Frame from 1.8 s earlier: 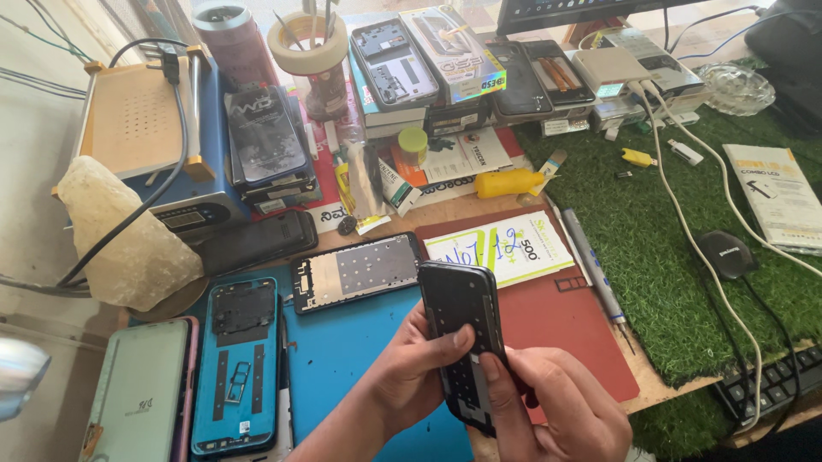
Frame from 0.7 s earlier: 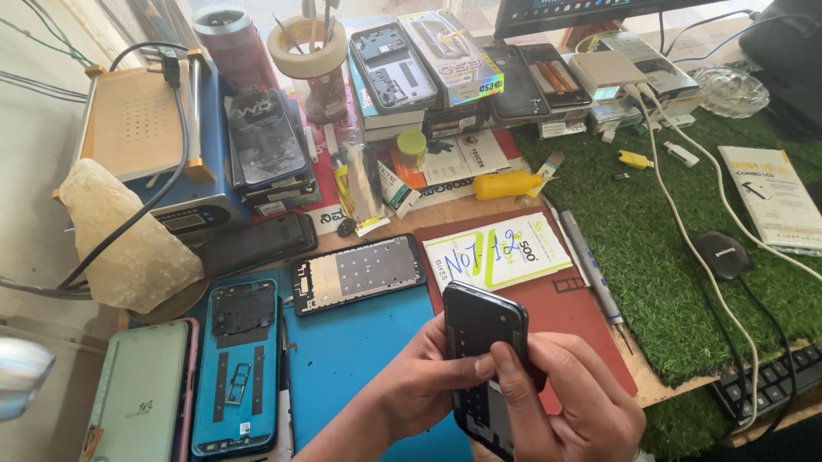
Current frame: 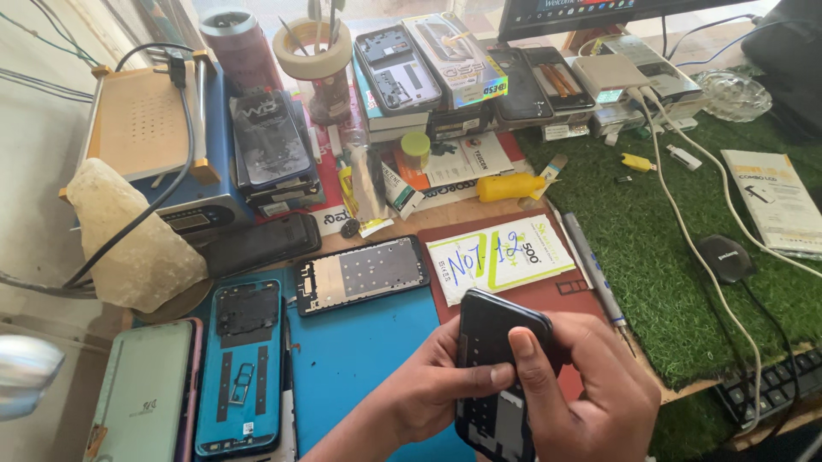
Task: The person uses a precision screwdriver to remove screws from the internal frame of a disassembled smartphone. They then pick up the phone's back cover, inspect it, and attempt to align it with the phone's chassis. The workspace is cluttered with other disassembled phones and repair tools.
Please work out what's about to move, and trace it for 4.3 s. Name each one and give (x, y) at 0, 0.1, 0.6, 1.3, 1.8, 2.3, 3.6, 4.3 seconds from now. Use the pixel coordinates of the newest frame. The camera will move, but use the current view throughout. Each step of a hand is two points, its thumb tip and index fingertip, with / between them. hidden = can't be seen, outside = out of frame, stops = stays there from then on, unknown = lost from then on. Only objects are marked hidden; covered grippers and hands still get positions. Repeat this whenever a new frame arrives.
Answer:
black phone chassis with perforated plate: (501, 375) (502, 380) (512, 384) (520, 353) (536, 372) (532, 384) (511, 369) (512, 377)
left hand: (504, 372)/(517, 331) (510, 380)/(523, 333) (520, 388)/(532, 346) (507, 380)/(498, 362) (510, 399)/(499, 380) (503, 406)/(502, 376) (504, 362)/(500, 346) (505, 372)/(511, 358)
right hand: (522, 331)/(535, 321) (533, 322)/(540, 314) (520, 330)/(522, 322) (578, 339)/(570, 305) (580, 348)/(572, 335) (573, 381)/(573, 364) (545, 360)/(545, 351) (566, 377)/(551, 338)

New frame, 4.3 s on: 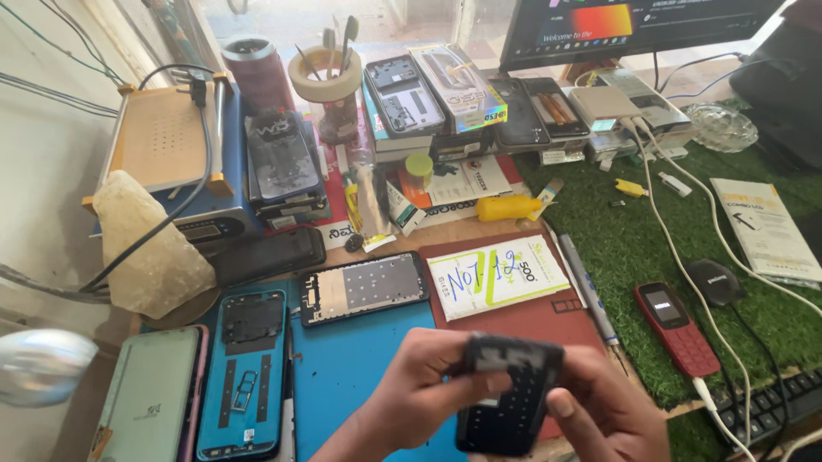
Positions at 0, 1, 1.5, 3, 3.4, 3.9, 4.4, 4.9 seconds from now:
black phone chassis with perforated plate: (506, 395) (533, 400) (536, 375) (500, 347) (493, 354) (498, 366) (493, 365) (491, 365)
left hand: (500, 389)/(505, 376) (521, 415)/(519, 387) (498, 393)/(476, 382) (478, 351)/(484, 328) (477, 338)/(489, 319) (481, 349)/(493, 326) (481, 344)/(495, 321) (476, 337)/(487, 313)
right hand: (558, 396)/(544, 359) (530, 409)/(541, 385) (563, 383)/(564, 348) (539, 357)/(526, 337) (526, 360)/(520, 345) (522, 363)/(525, 351) (512, 389)/(522, 360) (507, 381)/(514, 345)

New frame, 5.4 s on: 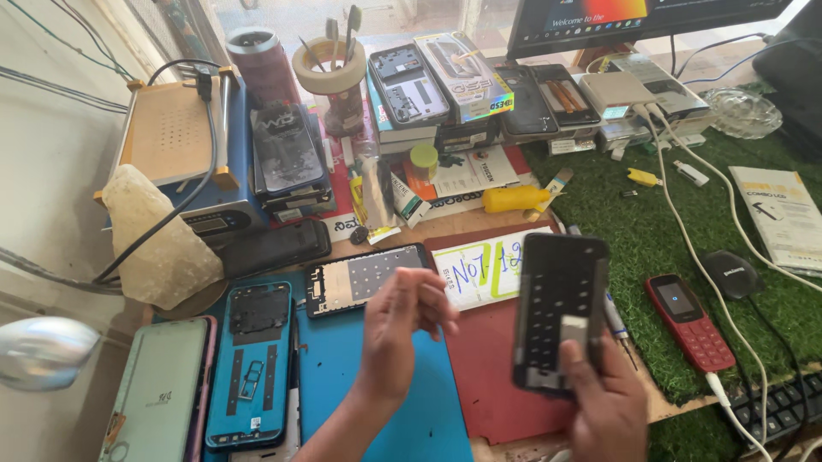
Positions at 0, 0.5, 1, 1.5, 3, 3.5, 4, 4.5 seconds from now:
black phone chassis with perforated plate: (560, 314) (531, 360) (519, 362) (522, 366) (521, 381) (504, 310) (496, 320) (489, 315)
white and green packet marked NOT 12: (496, 269) (496, 269) (496, 269) (496, 272) (617, 225) stops
small dark SIM tray: (574, 300) (574, 300) (574, 300) hidden (581, 282) (639, 360) (517, 377) (498, 376)
left hand: (399, 277)/(439, 291) (417, 269)/(413, 260) (449, 322)/(463, 295) (468, 317)/(460, 284) (495, 399)/(495, 334) (471, 317)/(468, 305) (469, 323)/(481, 297) (462, 320)/(476, 292)
right hand: (572, 351)/(562, 330) (559, 368)/(556, 350) (545, 347)/(549, 324) (511, 303)/(499, 245) (581, 294)/(582, 277) (666, 366)/(678, 344) (538, 391)/(543, 378) (524, 391)/(525, 372)

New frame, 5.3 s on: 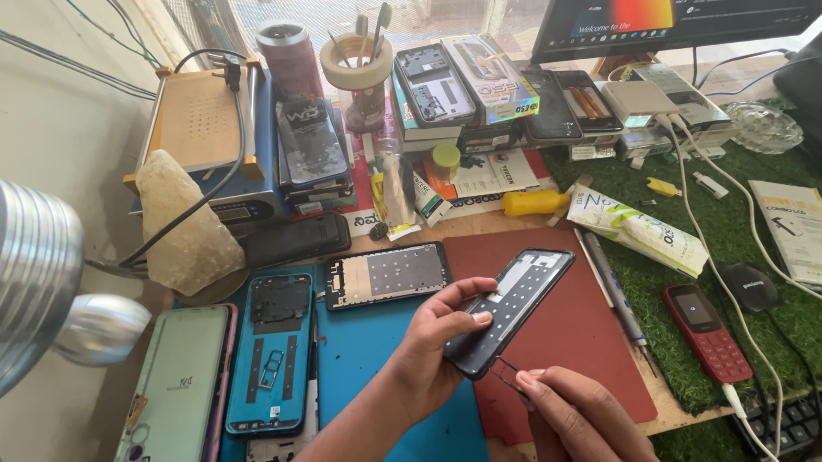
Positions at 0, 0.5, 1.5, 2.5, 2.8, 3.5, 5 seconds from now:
black phone chassis with perforated plate: (510, 311) (510, 308) (532, 326) (533, 333) (528, 337) (531, 347) (555, 323)
small dark SIM tray: (509, 373) (521, 372) hidden hidden hidden hidden (579, 376)
left hand: (484, 315)/(493, 286) (490, 319)/(489, 285) (506, 336)/(515, 298) (527, 343)/(529, 322) (529, 348)/(527, 330) (528, 362)/(524, 344) (532, 358)/(526, 337)
right hand: (534, 403)/(526, 380) (549, 404)/(537, 374) (521, 403)/(529, 361) (543, 338)/(550, 324) (543, 342)/(547, 329) (547, 356)/(555, 333) (604, 399)/(612, 380)

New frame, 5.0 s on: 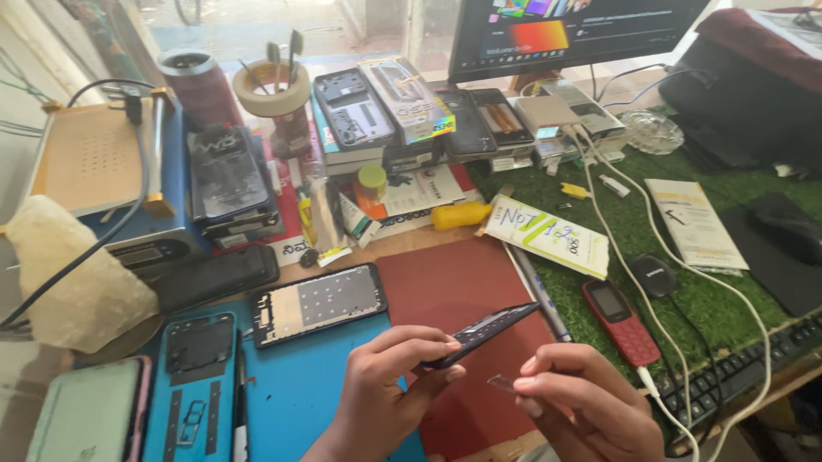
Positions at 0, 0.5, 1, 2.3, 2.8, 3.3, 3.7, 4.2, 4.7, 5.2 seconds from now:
black phone chassis with perforated plate: (478, 335) (474, 335) (467, 338) (466, 337) (464, 336) (460, 334) (455, 329) (459, 327) (479, 340) (476, 350)
left hand: (461, 372)/(453, 352) (461, 369)/(454, 346) (458, 367)/(454, 343) (453, 362)/(451, 342) (450, 361)/(448, 341) (447, 355)/(441, 338) (440, 349)/(439, 333) (438, 348)/(437, 336) (450, 377)/(451, 360) (443, 387)/(448, 336)
right hand: (527, 402)/(531, 383) (494, 357)/(493, 342) (491, 356)/(487, 340) (470, 359)/(467, 336) (466, 360)/(459, 333) (462, 364)/(452, 330) (436, 377)/(448, 333) (436, 375)/(446, 332) (507, 355)/(486, 330) (498, 377)/(478, 349)

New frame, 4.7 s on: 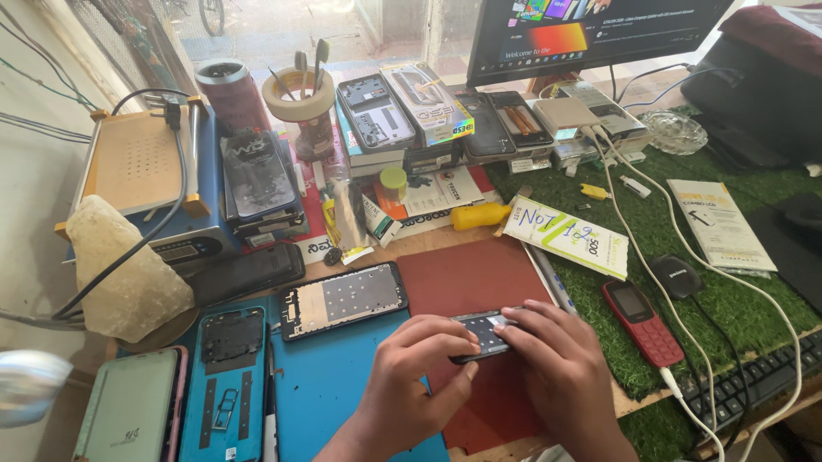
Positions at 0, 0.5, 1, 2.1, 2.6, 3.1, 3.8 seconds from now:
black phone chassis with perforated plate: (498, 334) (496, 344) (497, 347) (497, 349) (506, 355) (508, 358) (565, 355)
black phone frame with silver plate: (343, 300) (343, 300) (343, 300) (343, 300) (360, 295) (305, 243) (436, 294)
left hand: (471, 369)/(471, 351) (464, 379)/(468, 330) (475, 389)/(467, 318) (367, 326)/(355, 263) (366, 333)/(361, 263) (337, 234)/(312, 194) (424, 265)/(427, 247)
right hand: (527, 349)/(505, 324) (518, 372)/(498, 344) (520, 374)/(513, 351) (509, 367)/(514, 332) (487, 382)/(519, 315) (490, 386)/(527, 322) (579, 363)/(613, 369)

